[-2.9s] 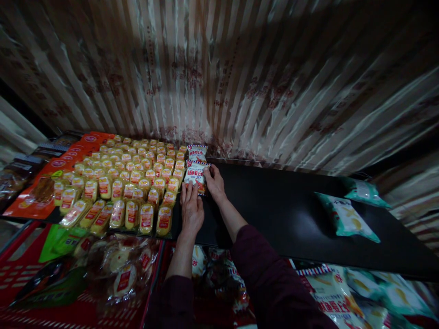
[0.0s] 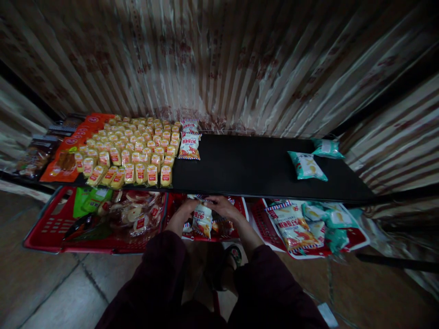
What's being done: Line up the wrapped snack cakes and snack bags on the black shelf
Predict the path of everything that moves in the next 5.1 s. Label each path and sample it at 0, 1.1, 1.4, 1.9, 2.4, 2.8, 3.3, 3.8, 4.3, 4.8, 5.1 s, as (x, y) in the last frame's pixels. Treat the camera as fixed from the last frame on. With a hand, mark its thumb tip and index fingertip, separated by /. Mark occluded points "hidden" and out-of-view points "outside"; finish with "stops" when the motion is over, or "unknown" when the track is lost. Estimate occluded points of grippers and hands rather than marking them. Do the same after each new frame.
white snack bag with striped edges: (202, 220) (207, 171) (208, 166) (202, 164) (202, 163) (202, 161) (197, 157) (197, 159) (194, 161) (198, 162) (204, 167)
left hand: (204, 201)/(204, 204) (204, 175)/(194, 162) (206, 166)/(199, 158) (200, 162)/(198, 161) (197, 160)/(198, 161) (196, 161)/(187, 155) (187, 159)/(190, 153) (199, 163)/(198, 157) (191, 160)/(195, 155) (193, 161)/(196, 157) (201, 166)/(203, 161)
right hand: (204, 204)/(202, 203) (218, 174)/(215, 166) (214, 171)/(213, 162) (209, 170)/(209, 160) (211, 168)/(210, 161) (213, 166)/(212, 160) (219, 164)/(206, 156) (205, 172)/(198, 161) (211, 167)/(210, 161) (215, 165)/(212, 160) (218, 163)/(214, 159)

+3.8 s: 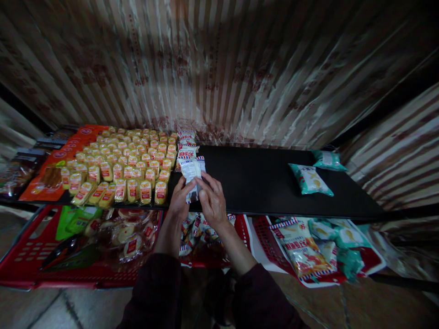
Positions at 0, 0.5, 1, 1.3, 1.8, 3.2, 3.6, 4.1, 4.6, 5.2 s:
white snack bag with striped edges: (193, 176) (191, 177) (194, 179) (201, 185) (204, 192) (194, 181) (193, 175) (194, 175) (189, 170) (188, 169)
left hand: (195, 180)/(194, 172) (187, 177)/(192, 170) (189, 178)/(193, 172) (198, 184)/(200, 176) (201, 196)/(203, 184) (183, 178)/(187, 171) (190, 183)/(187, 172) (191, 184)/(191, 175) (187, 183)/(188, 173) (187, 183)/(186, 173)
right hand: (202, 191)/(195, 179) (209, 184)/(208, 176) (214, 182)/(210, 176) (216, 181)/(212, 175) (218, 178)/(213, 177) (206, 186)/(202, 178) (196, 190)/(195, 179) (198, 185)/(201, 175) (193, 180)/(198, 171) (191, 181)/(196, 171)

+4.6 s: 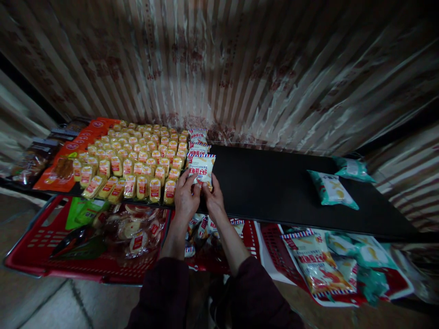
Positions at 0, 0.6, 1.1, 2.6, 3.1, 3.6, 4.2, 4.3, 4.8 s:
white snack bag with striped edges: hidden hidden hidden hidden hidden (212, 238) (210, 242) (211, 237) (209, 205)
left hand: (198, 185)/(200, 174) (197, 184)/(197, 173) (198, 185)/(196, 173) (213, 243)/(214, 244) unknown
right hand: (204, 182)/(209, 172) (201, 182)/(207, 172) (202, 182)/(207, 170) (216, 243)/(209, 233) unknown

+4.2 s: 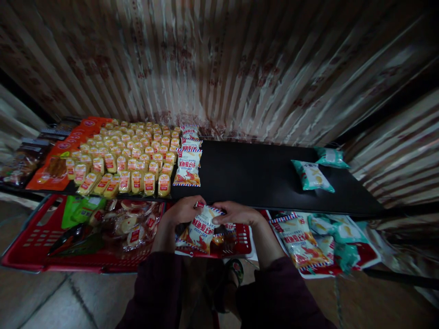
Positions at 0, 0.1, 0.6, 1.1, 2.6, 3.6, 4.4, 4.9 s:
white snack bag with striped edges: (203, 228) (203, 223) (200, 193) (202, 182) (205, 175) (199, 164) (192, 171) (185, 170)
left hand: (200, 209)/(205, 206) (200, 204)/(204, 202) (192, 178)/(191, 175) (195, 179)/(196, 172) (197, 178)/(191, 167) (196, 179)/(190, 162) (181, 171)/(193, 164) (182, 178)/(187, 171)
right hand: (213, 222)/(208, 217) (213, 214)/(208, 211) (209, 194)/(200, 182) (206, 187)/(201, 175) (215, 172)/(212, 172) (212, 175)/(211, 160) (203, 179)/(198, 168) (191, 185)/(187, 169)

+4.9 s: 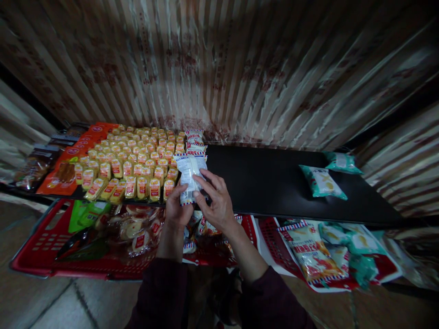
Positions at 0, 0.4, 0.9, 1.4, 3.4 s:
left hand: (187, 185)/(193, 178) (184, 186)/(188, 177) (179, 181)/(186, 174) (184, 182)/(180, 178) (194, 181)/(192, 169)
right hand: (197, 193)/(193, 177) (195, 194)/(191, 178) (185, 202)/(196, 172) (187, 199)/(192, 179) unknown

